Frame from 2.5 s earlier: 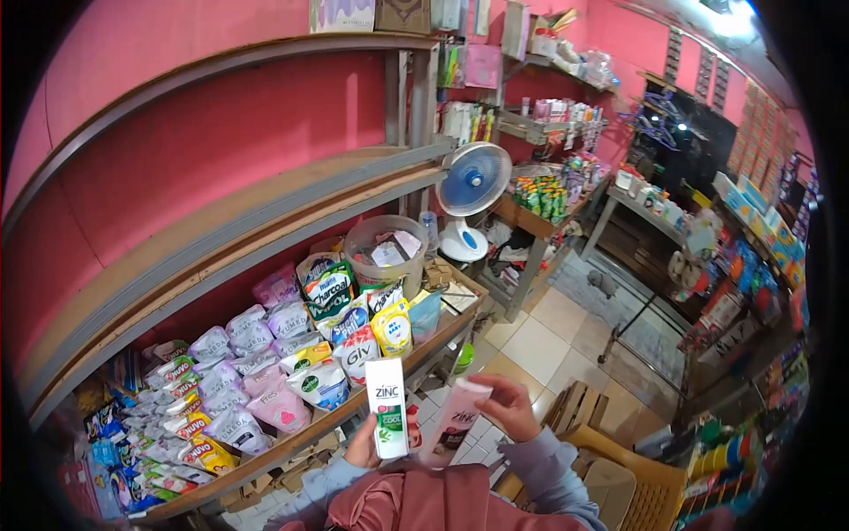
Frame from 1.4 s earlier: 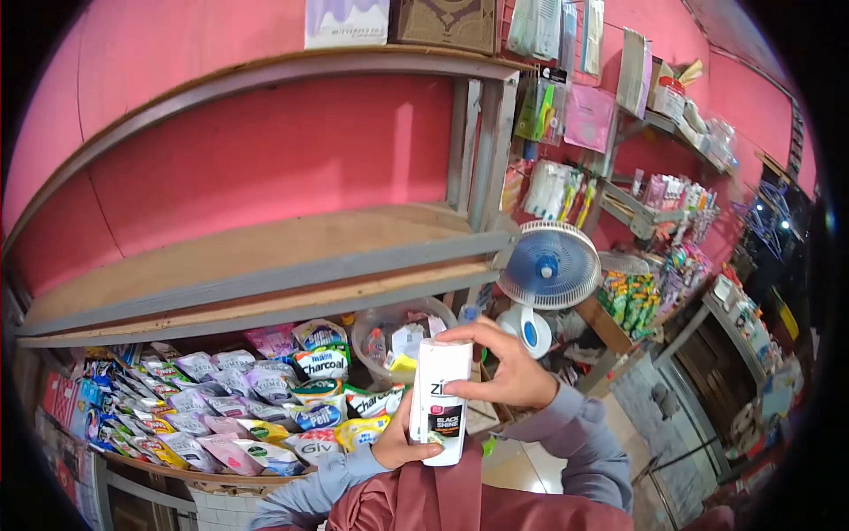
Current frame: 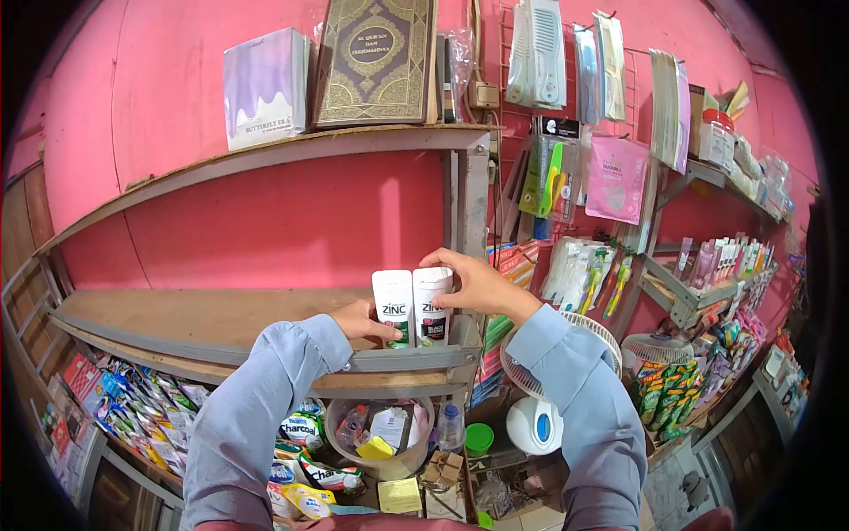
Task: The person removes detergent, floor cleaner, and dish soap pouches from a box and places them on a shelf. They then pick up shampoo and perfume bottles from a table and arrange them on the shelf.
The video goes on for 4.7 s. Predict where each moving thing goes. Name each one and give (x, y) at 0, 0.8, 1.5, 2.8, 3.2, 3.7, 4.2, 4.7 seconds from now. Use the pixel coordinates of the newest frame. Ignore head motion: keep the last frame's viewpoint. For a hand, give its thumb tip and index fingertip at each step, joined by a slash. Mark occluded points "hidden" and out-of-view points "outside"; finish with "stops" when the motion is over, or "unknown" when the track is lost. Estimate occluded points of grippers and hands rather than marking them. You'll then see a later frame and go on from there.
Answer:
left hand: (399, 335)/(403, 316) (403, 325)/(405, 297) (349, 447)/(353, 439) unknown
right hand: (436, 302)/(426, 270) (435, 305)/(421, 262) (477, 403)/(475, 385) unknown

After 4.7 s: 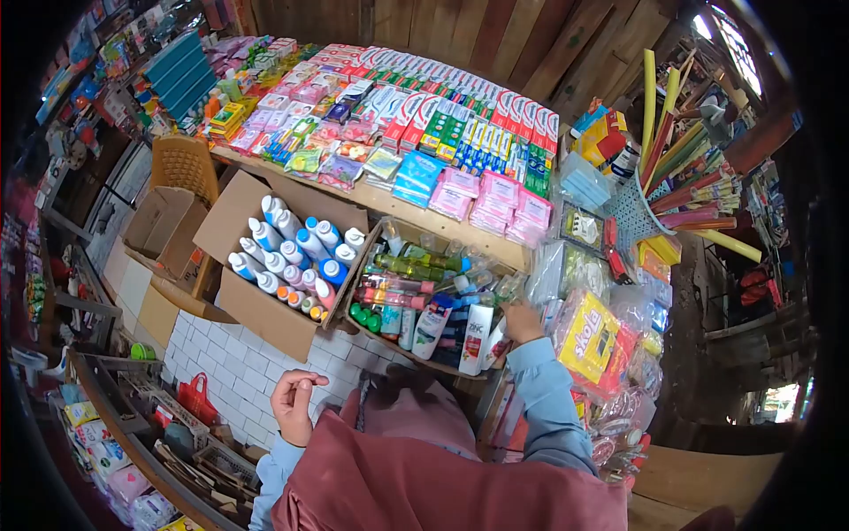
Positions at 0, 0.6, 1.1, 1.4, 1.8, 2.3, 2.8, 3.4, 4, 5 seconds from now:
white Zinc shampoo bottle with red label: (475, 340) (472, 340) (368, 307) (152, 402) (118, 412) (73, 364) (75, 381) hidden hidden hidden
white Zinc shampoo bottle with red label: (496, 344) (491, 344) (378, 338) (152, 409) (112, 406) (66, 346) (52, 361) hidden hidden hidden
left hand: (305, 380)/(311, 377) (315, 360)/(322, 356) (259, 387)/(253, 366) (160, 433)/(168, 398) (124, 425)/(129, 410) (75, 370)/(83, 363) (71, 385)/(75, 382) unknown
right hand: (508, 324)/(503, 306) (473, 317)/(484, 307) (377, 294)/(379, 268) (140, 391)/(134, 377) (102, 400)/(102, 395) (55, 340)/(55, 341) (48, 359)/(48, 365) unknown

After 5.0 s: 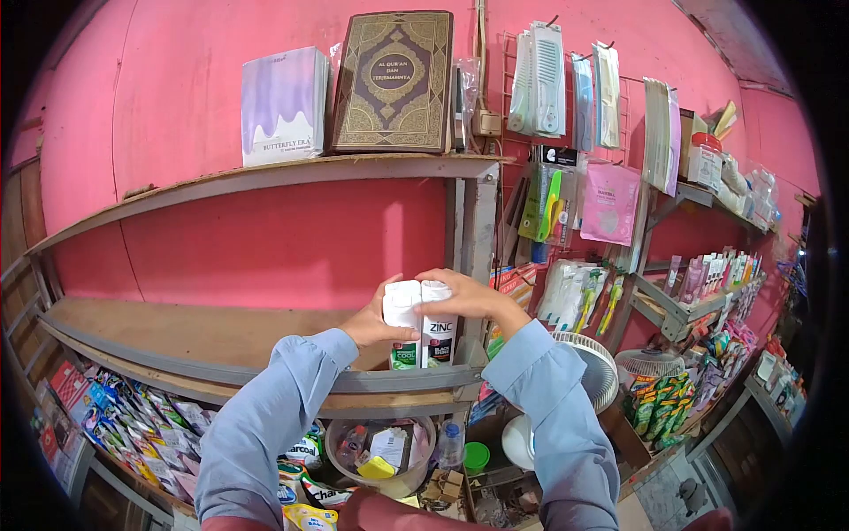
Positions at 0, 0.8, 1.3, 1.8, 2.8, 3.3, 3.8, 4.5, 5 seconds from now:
left hand: (417, 336)/(399, 277) (415, 335)/(399, 283) (388, 317)/(346, 242) (319, 493)/(317, 471) outside unknown
right hand: (422, 311)/(419, 280) (425, 325)/(418, 278) (442, 284)/(448, 245) (429, 480)/(428, 464) unknown

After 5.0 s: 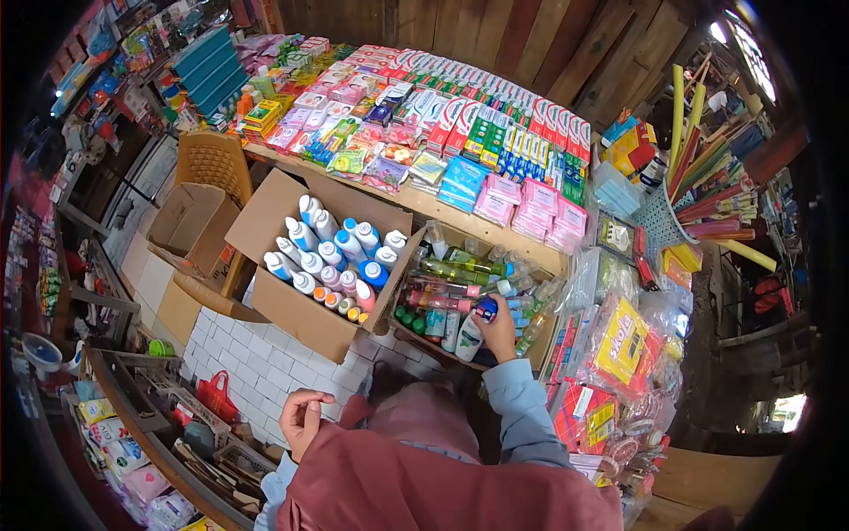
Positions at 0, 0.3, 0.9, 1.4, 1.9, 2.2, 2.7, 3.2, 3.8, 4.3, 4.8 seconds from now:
Head & Shoulders bottle with blue cap: (474, 331) (494, 326) (339, 388) (334, 396) (330, 402) (297, 414) (205, 424) (140, 435) (96, 408) (75, 429) hidden
pink perfume bottle: hidden hidden (438, 297) (436, 299) (439, 307) (416, 318) (347, 320) (127, 417) (78, 385) (73, 403) (63, 400)
pink perfume bottle: hidden hidden (439, 285) (437, 286) (438, 293) (405, 303) (343, 302) (123, 411) (80, 396) (76, 415) (65, 411)
left hand: (316, 402)/(319, 395) (339, 394)/(335, 377) (354, 405)/(344, 381) (350, 415)/(339, 394) (343, 422)/(337, 403) (303, 434)/(301, 417) (197, 438)/(204, 426) (123, 454)/(131, 425) (84, 421)/(90, 399) (71, 436)/(73, 415) (61, 435)/(62, 420)
right hand: (475, 316)/(492, 296) (494, 314)/(513, 290) (471, 298)/(467, 290) (458, 299)/(475, 284) (455, 305)/(467, 294) (433, 300)/(435, 277) (378, 293)/(379, 270) (119, 401)/(110, 389) (62, 395)/(64, 399) (56, 434)/(57, 430) unknown

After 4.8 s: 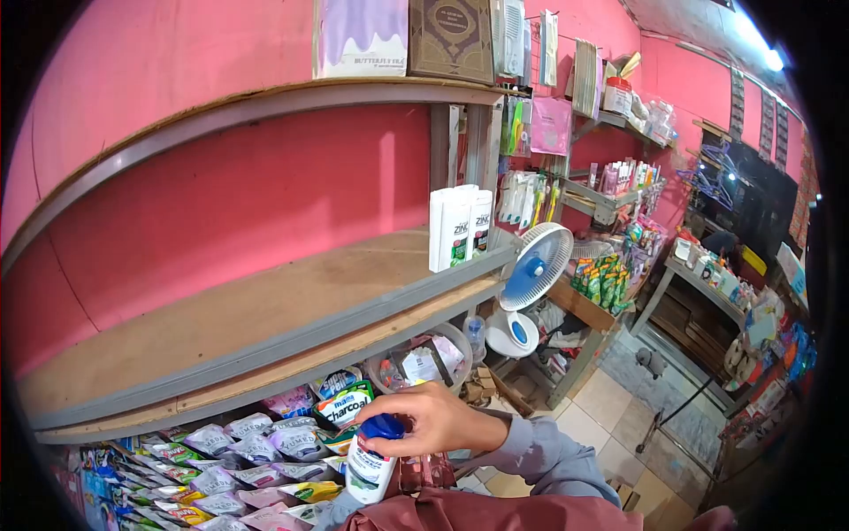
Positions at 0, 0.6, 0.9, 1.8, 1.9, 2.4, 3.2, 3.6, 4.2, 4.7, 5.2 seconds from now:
Head & Shoulders bottle with blue cap: (373, 459) (435, 220) (435, 241) stops
pink perfume bottle: (438, 471) (481, 416) (472, 416) (472, 418) (490, 418) (505, 428) (398, 254) stops
pink perfume bottle: (413, 473) (464, 424) (461, 424) (460, 426) (470, 427) (484, 438) (424, 473) (425, 474) (427, 475) (444, 433) (456, 406)
left hand: (356, 445)/(403, 425) (417, 448)/(439, 415) (423, 453)/(437, 418) (428, 457)/(438, 411) (436, 458)/(454, 410) (456, 470)/(468, 420) (426, 492)/(426, 456) (425, 492)/(431, 459) (426, 490)/(422, 457) (432, 445)/(472, 419) (441, 430)/(467, 402)
right hand: (374, 444)/(366, 419) (437, 207)/(422, 186) (437, 230)/(420, 218) (483, 302)/(459, 282) (485, 371)/(458, 356) (514, 389)/(485, 383) (402, 240)/(389, 219) (410, 240)/(394, 221) (410, 239)/(389, 210) (450, 370)/(420, 366) (474, 361)/(447, 358)

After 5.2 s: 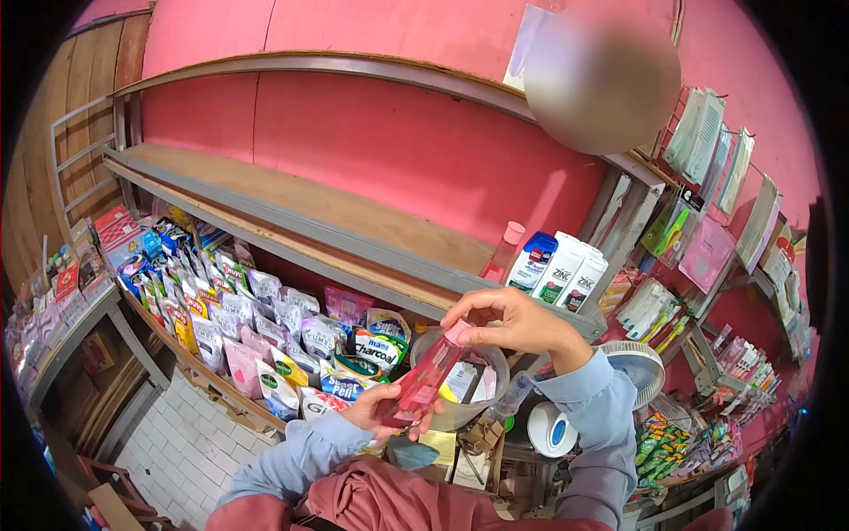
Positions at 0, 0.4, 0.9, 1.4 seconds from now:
pink perfume bottle: (426, 377) (472, 258) (490, 246) (487, 257)
left hand: (396, 378)/(440, 391) (351, 373)/(390, 354) (333, 381)/(375, 369) (336, 377)/(375, 366)
right hand: (460, 339)/(447, 322) (527, 232)/(517, 216) (508, 214)/(503, 205) (510, 217)/(506, 215)

